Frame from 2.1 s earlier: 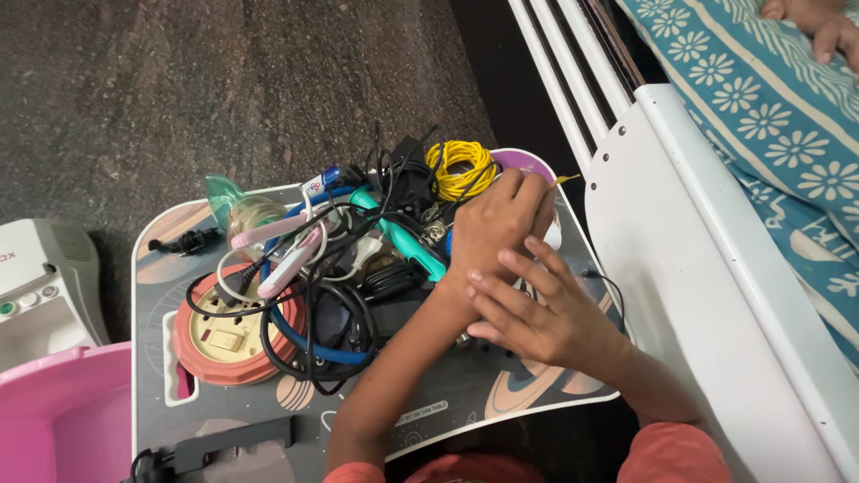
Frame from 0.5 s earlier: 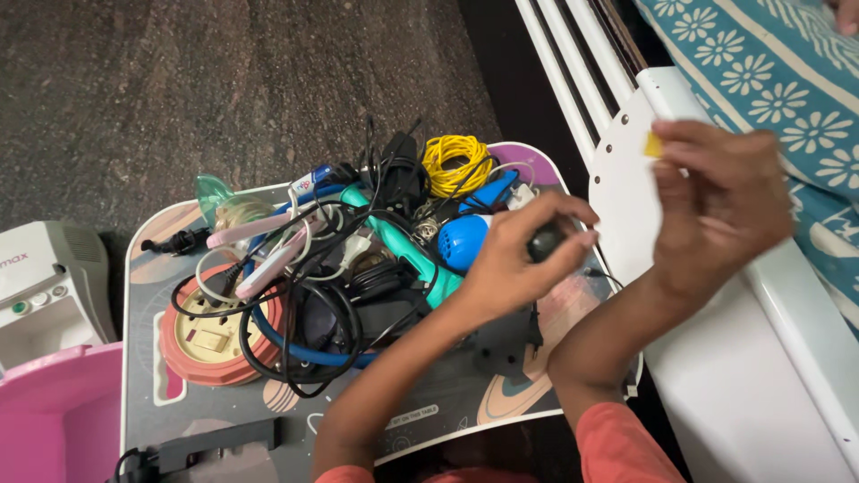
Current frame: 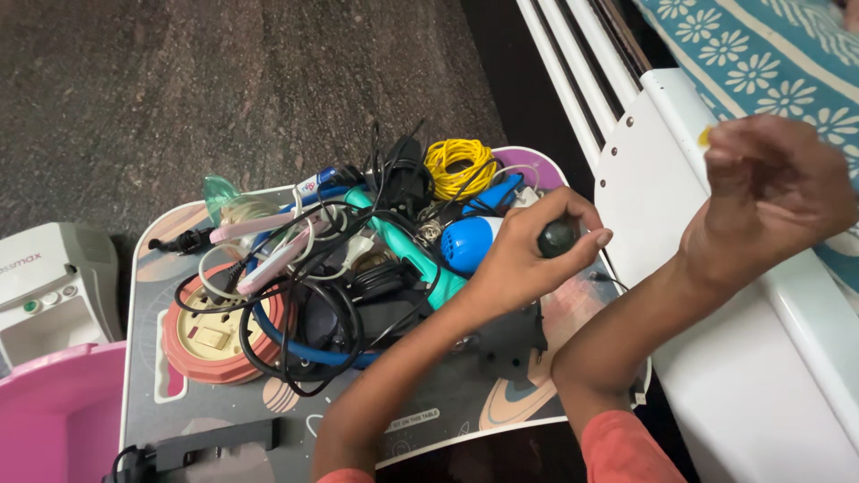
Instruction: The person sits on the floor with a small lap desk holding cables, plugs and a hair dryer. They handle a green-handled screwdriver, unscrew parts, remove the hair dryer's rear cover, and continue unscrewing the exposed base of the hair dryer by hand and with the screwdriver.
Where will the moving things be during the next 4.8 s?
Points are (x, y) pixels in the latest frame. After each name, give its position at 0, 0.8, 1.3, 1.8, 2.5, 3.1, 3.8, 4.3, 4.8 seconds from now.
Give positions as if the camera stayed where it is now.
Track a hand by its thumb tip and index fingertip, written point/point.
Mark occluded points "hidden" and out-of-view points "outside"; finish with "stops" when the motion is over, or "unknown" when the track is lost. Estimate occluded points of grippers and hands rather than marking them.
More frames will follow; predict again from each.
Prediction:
green-handled screwdriver: (556, 239) (562, 245) (561, 245) (575, 254) hidden hidden hidden (541, 219) (542, 237)
small yellow scrap: (705, 137) hidden hidden hidden (602, 193) (593, 206) (584, 217) stops
left hand: (605, 242)/(592, 232) (610, 247)/(597, 237) (609, 247)/(597, 236) (618, 260)/(609, 209) (571, 229)/(573, 200) (560, 164)/(557, 133) (558, 180)/(538, 114) (548, 264)/(502, 238) (541, 265)/(499, 259)
right hand: (716, 141)/(772, 121) (770, 140)/(825, 129) outside/(817, 214) (856, 201)/outside (565, 184)/(577, 142) (529, 203)/(500, 168) (539, 238)/(517, 200) (562, 238)/(531, 193) (567, 256)/(536, 207)

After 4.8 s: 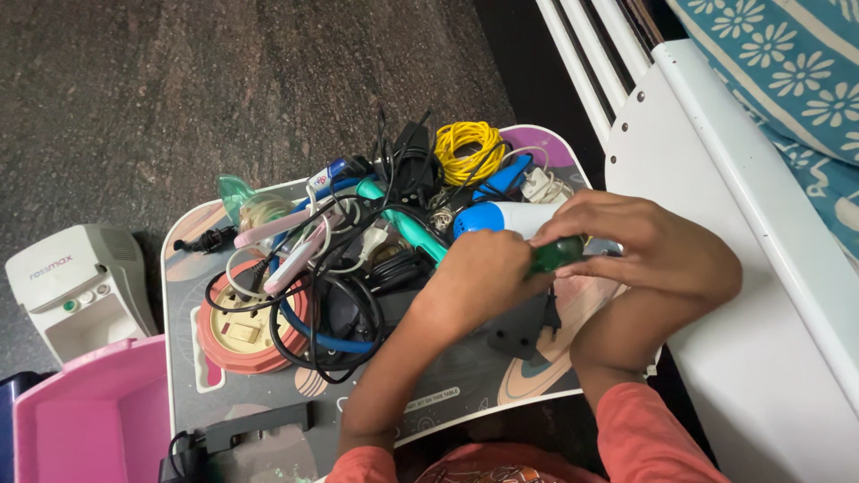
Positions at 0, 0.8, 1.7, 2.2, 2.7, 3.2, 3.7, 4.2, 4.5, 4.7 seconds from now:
green-handled screwdriver: (550, 256) (565, 223) (571, 241) (566, 244) (566, 263) (561, 253) (564, 249) (560, 252) stops
left hand: (550, 277)/(513, 271) (568, 248)/(541, 224) (590, 264)/(566, 212) (587, 259)/(547, 225) (572, 283)/(544, 248) (567, 272)/(541, 241) (576, 273)/(543, 241) (572, 275)/(538, 246) stops
right hand: (572, 278)/(545, 238) (554, 241)/(561, 180) (606, 251)/(582, 215) (598, 254)/(574, 220) (590, 276)/(570, 241) (586, 269)/(566, 232) (588, 266)/(571, 226) (582, 268)/(564, 229) stops

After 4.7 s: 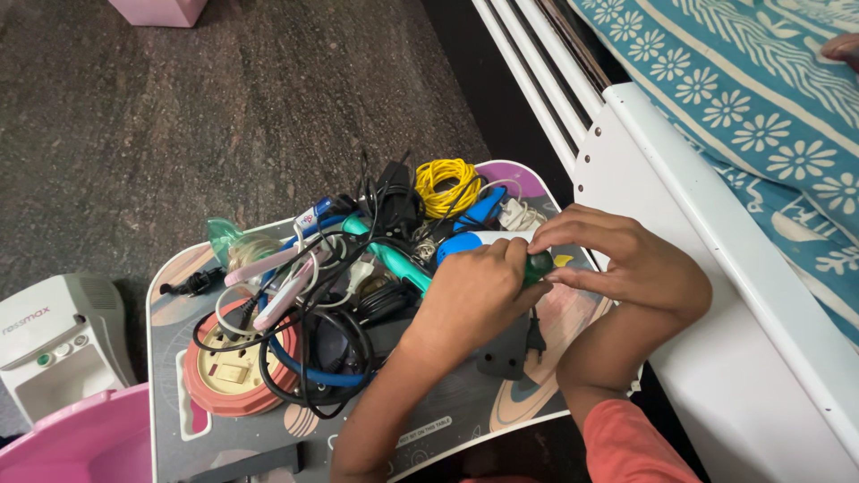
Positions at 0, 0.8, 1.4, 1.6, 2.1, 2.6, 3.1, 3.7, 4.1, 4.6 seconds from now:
green-handled screwdriver: (536, 267) (543, 267) (547, 266) (546, 249) (544, 266) (552, 274) (558, 280) (550, 249) (534, 235) (528, 254)
left hand: (546, 288)/(514, 266) (545, 296)/(509, 283) (545, 290)/(501, 278) (555, 278)/(515, 264) (544, 287)/(520, 268) (555, 297)/(521, 283) (563, 306)/(531, 284) (564, 279)/(524, 256) (542, 266)/(517, 236) (536, 273)/(516, 242)
right hand: (557, 285)/(537, 246) (539, 301)/(514, 254) (564, 287)/(534, 251) (565, 266)/(540, 225) (574, 277)/(546, 246) (589, 277)/(554, 259) (592, 286)/(567, 271) (569, 262)/(560, 219) (530, 256)/(540, 205) (557, 267)/(532, 227)

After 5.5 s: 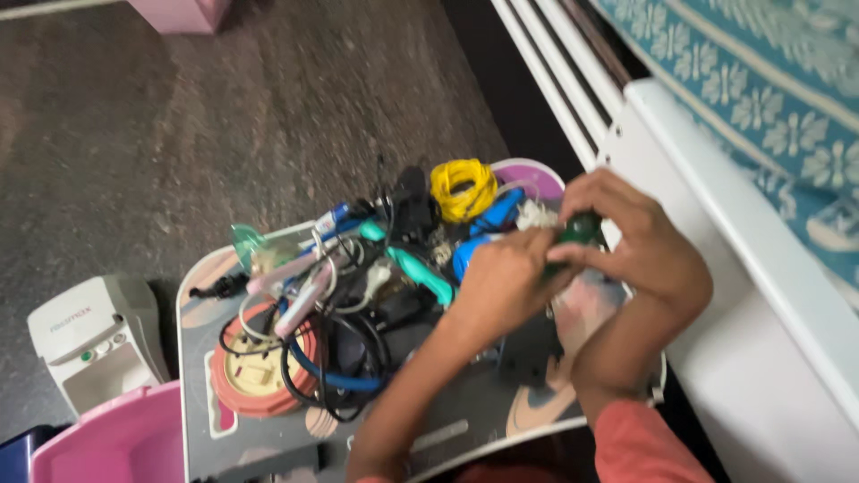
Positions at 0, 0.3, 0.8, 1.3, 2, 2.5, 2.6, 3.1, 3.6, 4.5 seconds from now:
green-handled screwdriver: (572, 241) (568, 241) (572, 247) (567, 248) (570, 244) (567, 251) (568, 252) (564, 255) (564, 257) (554, 263)
left hand: (577, 271)/(558, 234) (574, 264)/(553, 235) (573, 272)/(553, 243) stops
right hand: (558, 257)/(565, 216) (593, 255)/(567, 219) (593, 261)/(572, 227) (587, 261)/(564, 230) (588, 260)/(567, 228) (585, 264)/(562, 232) (586, 265)/(563, 234) (582, 269)/(558, 236) (581, 270)/(559, 237) (578, 281)/(561, 252)

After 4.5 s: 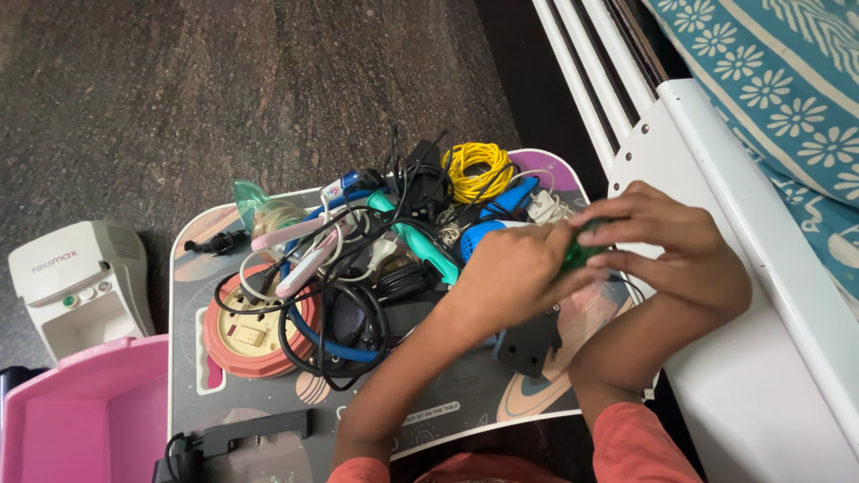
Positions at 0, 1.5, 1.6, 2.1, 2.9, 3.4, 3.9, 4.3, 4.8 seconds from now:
green-handled screwdriver: (577, 252) (581, 269) (603, 253) (612, 259) (651, 268) (619, 262) (569, 286) (583, 253) (604, 142)
black adapter box with plug: (526, 342) (547, 388) (550, 386) (564, 372) (546, 360) (538, 354) (543, 337) (543, 286) (543, 286)
left hand: (594, 277)/(559, 245) (575, 259)/(534, 200) (594, 265)/(560, 197) (616, 251)/(583, 178) (686, 327)/(638, 217) (650, 286)/(616, 213) (600, 252)/(568, 185) (598, 308)/(581, 205) (456, 214)/(447, 196)
right hand: (600, 272)/(588, 241) (636, 346)/(589, 219) (671, 305)/(613, 192) (717, 295)/(644, 190) (706, 283)/(646, 206) (696, 299)/(644, 212) (646, 301)/(600, 214) (573, 275)/(577, 233) (596, 146)/(637, 98)

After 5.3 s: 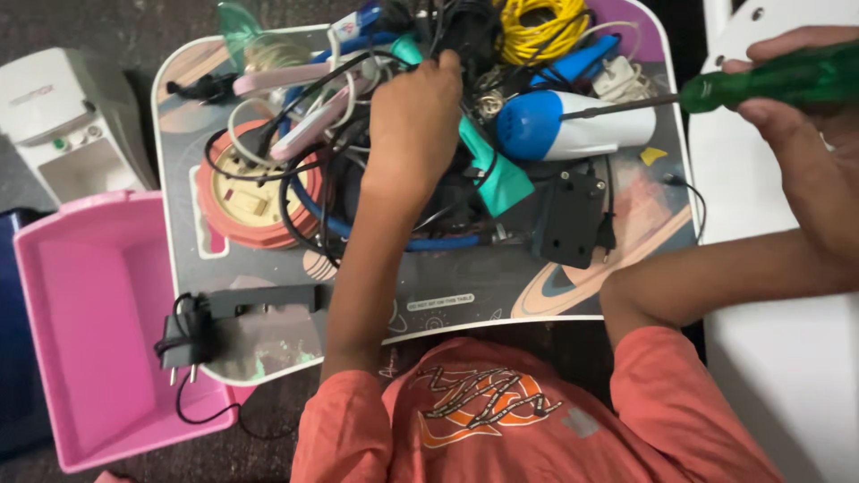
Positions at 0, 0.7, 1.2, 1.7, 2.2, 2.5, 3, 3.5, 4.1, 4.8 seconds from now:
green-handled screwdriver: (725, 91) (766, 131) (765, 147) (766, 146) (827, 229) (795, 214) (805, 225) (804, 249) (818, 293) (844, 261)
blue and white hair dryer: (573, 126) (573, 126) (576, 128) (583, 131) outside (520, 21) (502, 22) (527, 30) (515, 35) (514, 38)
left hand: (440, 95)/(443, 79) (560, 165)/(583, 112) (559, 167)/(564, 91) (540, 151)/(586, 94) (516, 28)/(544, 2) (459, 25)/(533, 10) (436, 31)/(527, 2) (467, 33)/(555, 17) (507, 70)/(542, 25) (507, 77)/(555, 30)
right hand: (752, 99)/(765, 54) (785, 146)/outside (784, 168)/outside (776, 170)/outside outside outside outside outside outside outside

